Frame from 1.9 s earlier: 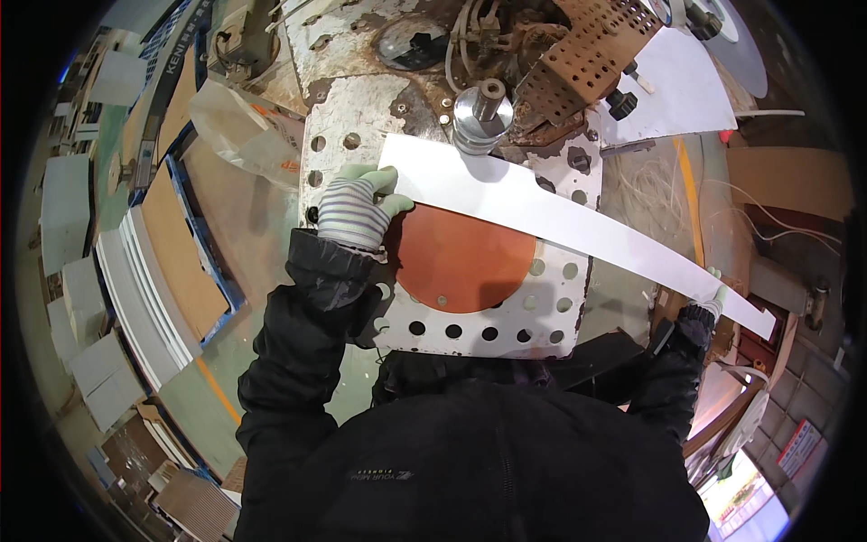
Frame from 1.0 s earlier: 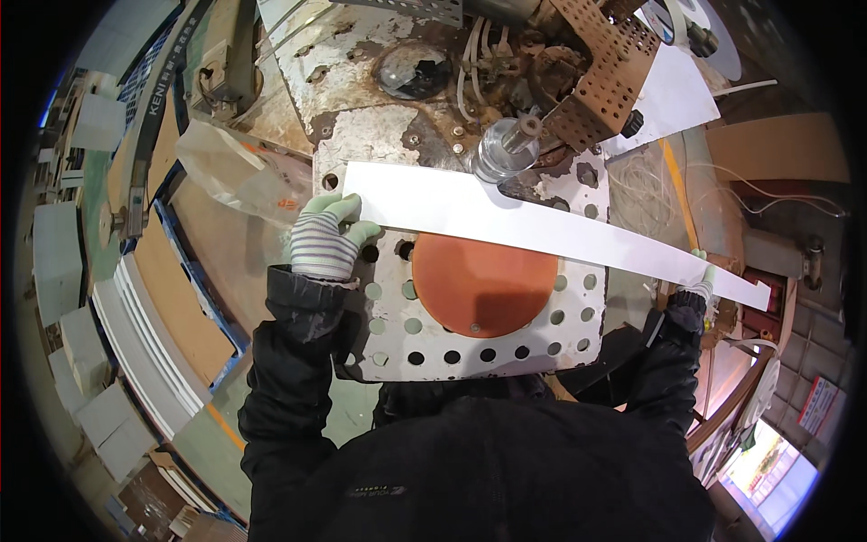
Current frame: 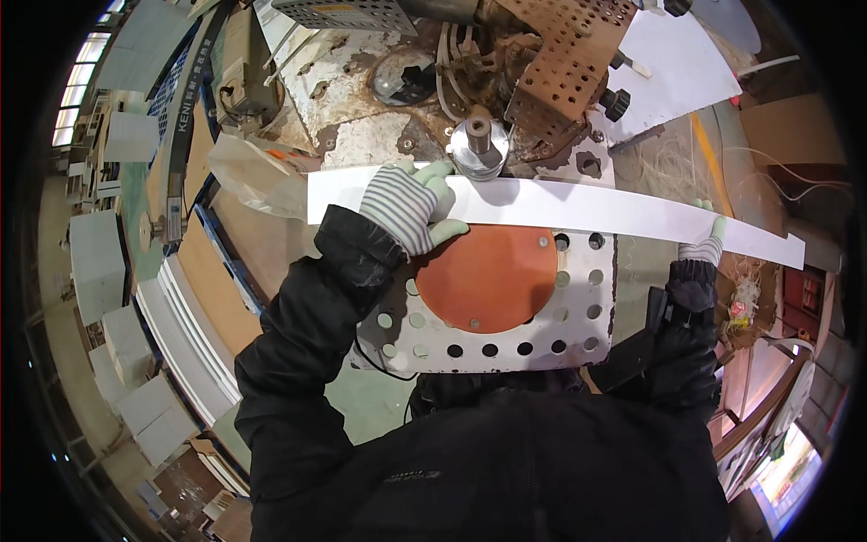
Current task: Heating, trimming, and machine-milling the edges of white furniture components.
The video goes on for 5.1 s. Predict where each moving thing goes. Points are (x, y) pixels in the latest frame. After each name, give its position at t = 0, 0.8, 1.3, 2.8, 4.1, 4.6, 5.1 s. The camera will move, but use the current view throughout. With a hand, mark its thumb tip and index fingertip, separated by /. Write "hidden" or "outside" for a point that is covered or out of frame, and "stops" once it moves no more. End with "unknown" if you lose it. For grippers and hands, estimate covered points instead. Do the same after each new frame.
long curved white board: (549, 205) (529, 204) (516, 199) (480, 201) (497, 195) (484, 197) (466, 194)
left hand: (454, 233)/(439, 181) (407, 232)/(398, 179) (426, 226)/(406, 205) (467, 230)/(443, 214) (433, 225)/(402, 210) (419, 223)/(384, 211) (466, 225)/(429, 213)
right hand: (720, 217)/(704, 202) (665, 244)/(694, 201) (645, 241)/(671, 192) unknown

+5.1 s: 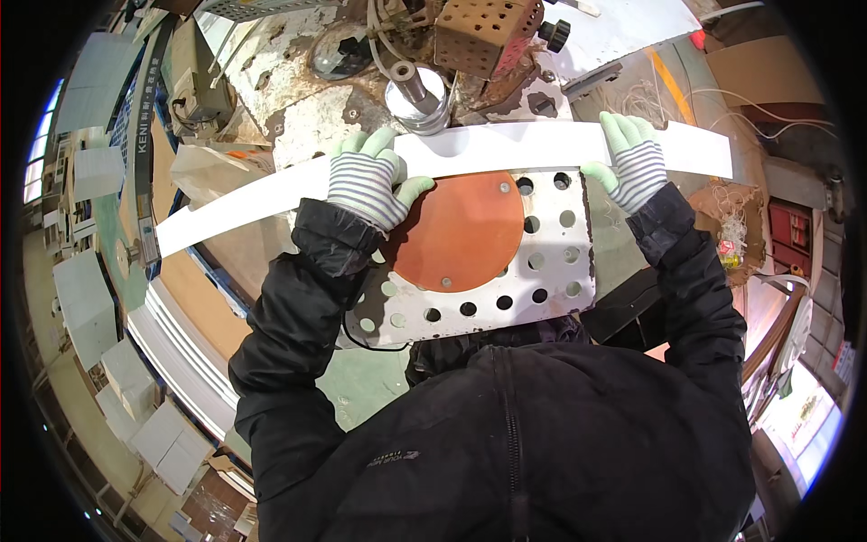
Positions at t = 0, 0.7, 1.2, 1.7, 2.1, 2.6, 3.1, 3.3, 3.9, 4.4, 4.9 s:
long curved white board: (420, 153) (410, 155) (419, 153) (380, 163) (360, 169) (351, 174) (351, 176) (342, 181) (328, 188) (316, 198) (308, 218)
left hand: (424, 184)/(384, 178) (437, 182)/(397, 177) (387, 190)/(353, 184) (392, 193)/(359, 180) (430, 187)/(392, 183) (401, 196)/(363, 194) (374, 204)/(341, 198) (362, 211)/(330, 206) (336, 222)/(304, 214) (373, 209)/(342, 204) (441, 202)/(412, 195)
right hand: (587, 166)/(606, 114) (549, 168)/(569, 109) (603, 154)/(637, 110) (637, 152)/(674, 114) (619, 153)/(660, 113) (599, 151)/(646, 108) (586, 150)/(619, 106) (580, 148)/(612, 105) (551, 157)/(582, 114) (537, 173)/(578, 120) (514, 181)/(555, 121)

